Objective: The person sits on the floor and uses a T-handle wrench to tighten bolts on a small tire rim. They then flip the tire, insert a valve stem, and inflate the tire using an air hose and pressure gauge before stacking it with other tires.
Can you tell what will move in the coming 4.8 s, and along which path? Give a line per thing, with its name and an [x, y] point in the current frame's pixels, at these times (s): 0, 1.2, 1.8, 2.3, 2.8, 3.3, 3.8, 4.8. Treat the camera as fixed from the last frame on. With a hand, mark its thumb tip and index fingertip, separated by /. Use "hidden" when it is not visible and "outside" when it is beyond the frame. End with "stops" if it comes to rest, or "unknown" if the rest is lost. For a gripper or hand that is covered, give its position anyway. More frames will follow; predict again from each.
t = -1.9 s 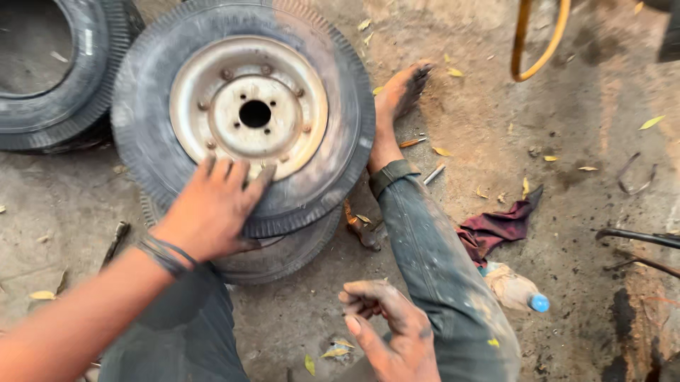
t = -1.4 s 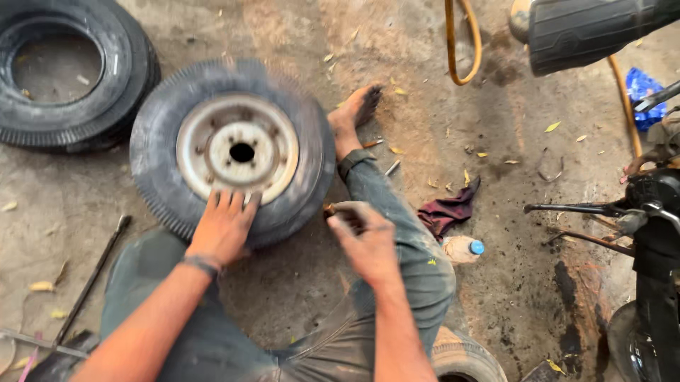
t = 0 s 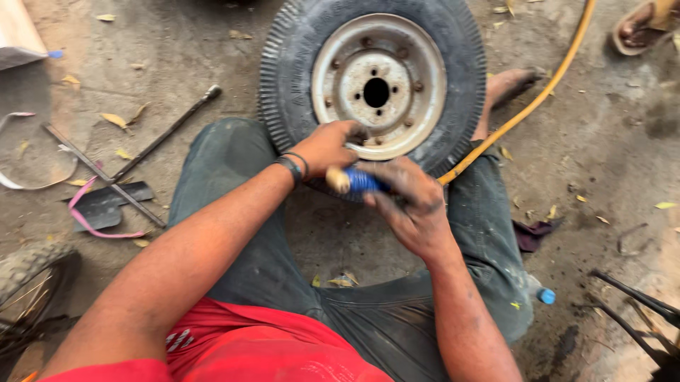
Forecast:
yellow air hose with blue nozzle: [528, 109] [538, 157] [547, 145] [533, 161] [566, 126] [503, 178] [540, 149] [561, 134]
left hand: [362, 150]/[372, 131] [364, 136]/[369, 132] [364, 137]/[369, 133] [361, 138]/[370, 135] [359, 133]/[367, 132] [355, 141]/[360, 139] [355, 142]/[358, 141] [356, 129]/[363, 130]
right hand: [365, 195]/[367, 165] [379, 154]/[396, 147] [379, 153]/[391, 146] [375, 156]/[389, 148] [378, 150]/[393, 140] [533, 100]/[552, 91] [476, 133]/[479, 123] [357, 149]/[369, 130]

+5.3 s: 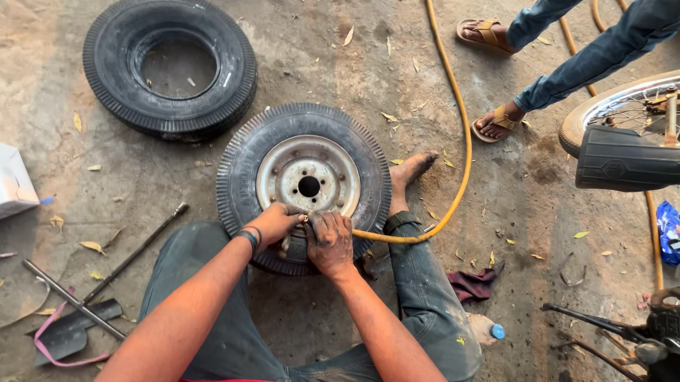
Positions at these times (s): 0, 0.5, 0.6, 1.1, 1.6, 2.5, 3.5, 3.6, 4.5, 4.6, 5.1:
yellow air hose with blue nozzle: [465, 178] [456, 189] [449, 196] [444, 195] [447, 191] [454, 181] [464, 176] stops

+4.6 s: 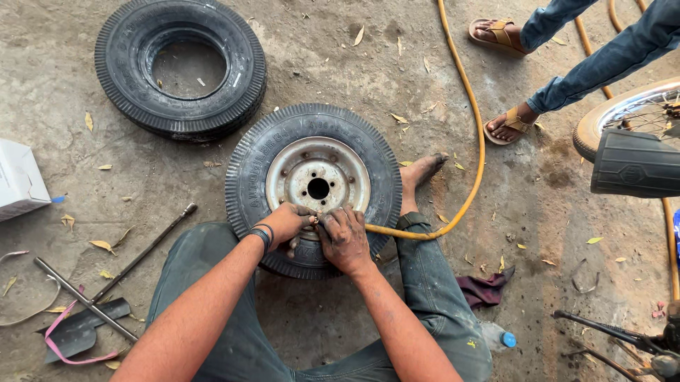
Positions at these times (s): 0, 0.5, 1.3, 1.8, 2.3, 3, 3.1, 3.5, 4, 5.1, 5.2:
yellow air hose with blue nozzle: [479, 175] [477, 179] [477, 180] [476, 180] [475, 181] [471, 189] [470, 189] stops

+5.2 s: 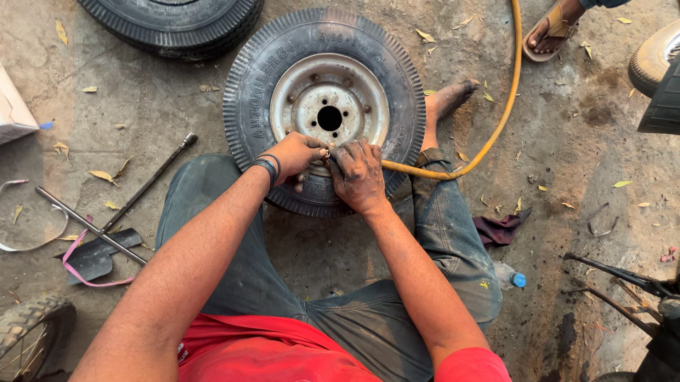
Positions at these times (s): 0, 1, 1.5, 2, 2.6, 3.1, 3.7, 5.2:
yellow air hose with blue nozzle: [505, 117] [510, 113] [507, 122] [508, 116] [501, 128] [495, 134] stops
blue pressure gauge with short hose: hidden hidden hidden outside [427, 263] [410, 269] [302, 221] [306, 192]
left hand: [326, 152]/[333, 150] [326, 149]/[333, 151] [327, 147]/[336, 149] [328, 148]/[335, 150] [329, 145]/[334, 146] [289, 156]/[309, 173] [257, 148]/[293, 164] [269, 134]/[300, 145]
right hand: [330, 163]/[332, 149] [357, 131]/[370, 111] outside outside [464, 244]/[442, 256] [493, 282]/[445, 292] [402, 162]/[398, 154] [327, 156]/[331, 158]

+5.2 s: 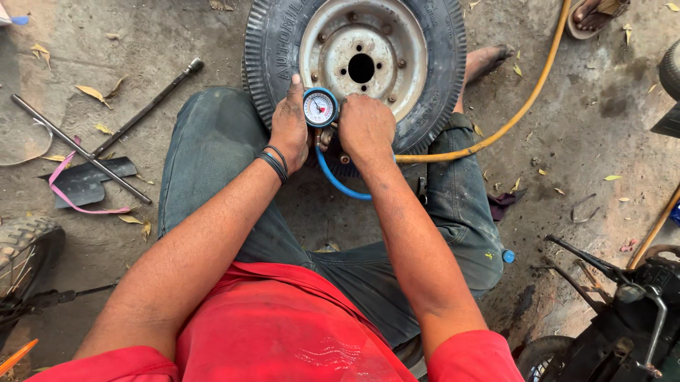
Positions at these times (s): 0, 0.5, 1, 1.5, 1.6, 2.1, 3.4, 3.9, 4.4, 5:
black tire on silver rim: [357, 67] [357, 67] [357, 67] [357, 67] [357, 67] [357, 60] outside outside outside outside
yellow air hose with blue nozzle: [526, 106] [526, 109] [502, 153] [536, 148] stops
blue pressure gauge with short hose: [321, 143] [302, 169] [344, 192] [443, 164] [428, 160] [408, 150] [452, 129] [441, 135] [456, 143] [470, 156]
left hand: [292, 73]/[321, 90] [312, 81]/[330, 108] [319, 113]/[333, 133] [288, 132]/[289, 142] [285, 127]/[285, 133] [266, 106]/[272, 106] outside unknown
right hand: [349, 108]/[351, 110] [366, 139]/[382, 126] [325, 210]/[331, 190] [400, 165]/[391, 162] [395, 163]/[387, 158] [387, 156]/[383, 159] [388, 136]/[381, 138] [379, 144]/[375, 149] [385, 138]/[372, 147] [401, 136]/[391, 137]

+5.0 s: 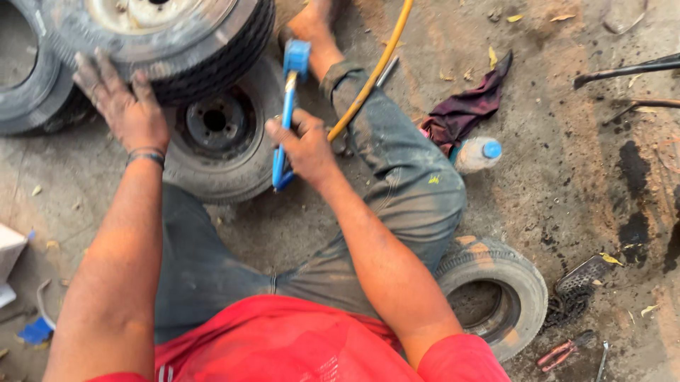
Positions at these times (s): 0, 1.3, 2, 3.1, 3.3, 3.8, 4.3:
black tire on silver rim: [157, 32] [180, 44] stops
yellow air hose with blue nozzle: [376, 74] [373, 48] [385, 13] [316, 102] [334, 88] [347, 102] [347, 113]
blue pressure gauge with short hose: [289, 101] [617, 261] [470, 237] [508, 261] stops
left hand: [141, 74]/[96, 50] [307, 192]/[313, 167] [334, 183]/[328, 152] [267, 176]/[277, 161] [274, 183]/[283, 169] [248, 188]/[261, 178] [261, 217]/[278, 192]
right hand: [270, 124]/[272, 129] [589, 255]/[590, 240] [464, 226]/[479, 211] [411, 239]/[429, 222] [423, 237]/[443, 228] [424, 249]/[438, 247] [398, 176]/[411, 167]

